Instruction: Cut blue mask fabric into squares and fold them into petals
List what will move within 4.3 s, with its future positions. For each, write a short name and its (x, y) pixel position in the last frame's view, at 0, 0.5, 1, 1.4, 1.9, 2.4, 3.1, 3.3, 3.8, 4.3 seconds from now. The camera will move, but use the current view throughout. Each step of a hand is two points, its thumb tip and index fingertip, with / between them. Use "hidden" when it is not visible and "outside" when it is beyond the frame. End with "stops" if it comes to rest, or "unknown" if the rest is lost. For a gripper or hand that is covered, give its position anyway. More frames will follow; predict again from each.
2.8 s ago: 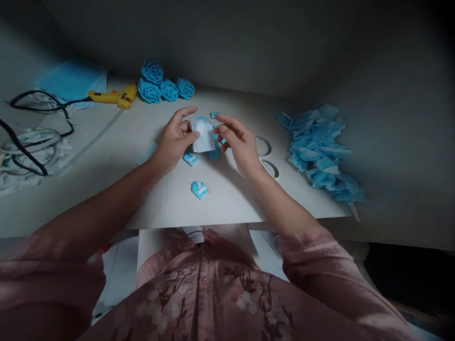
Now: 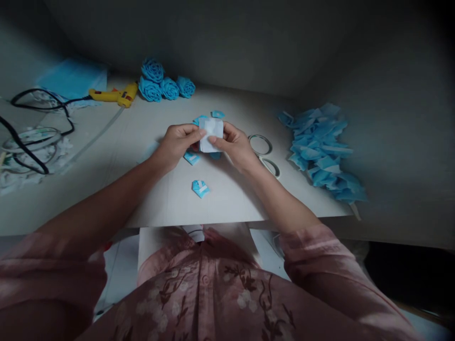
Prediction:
pale blue-white mask fabric square: (210, 134) (213, 134) (215, 131) (208, 139) (207, 137) (211, 139) (199, 126) (200, 124) (201, 124) (207, 121)
left hand: (210, 131)/(199, 142) (208, 120)/(202, 139) (203, 121)/(201, 137) (213, 135)/(211, 136) (209, 134)/(202, 138) (212, 139)/(206, 141) (201, 125)/(198, 128) (202, 125)/(200, 128) (203, 126)/(199, 126) (199, 122)/(197, 129)
right hand: (207, 136)/(207, 129) (206, 135)/(209, 127) (210, 133)/(213, 124) (205, 141)/(204, 121) (217, 127)/(216, 113) (219, 123)/(219, 108) (210, 139)/(204, 123) (203, 142)/(196, 133) (207, 137)/(204, 138) (212, 131)/(213, 134)

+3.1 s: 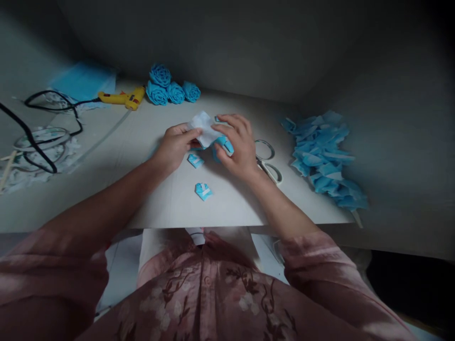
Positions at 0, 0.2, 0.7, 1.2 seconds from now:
right hand: (214, 143)/(209, 128) (207, 146)/(200, 137) (211, 141)/(208, 141) (217, 135)/(217, 138)

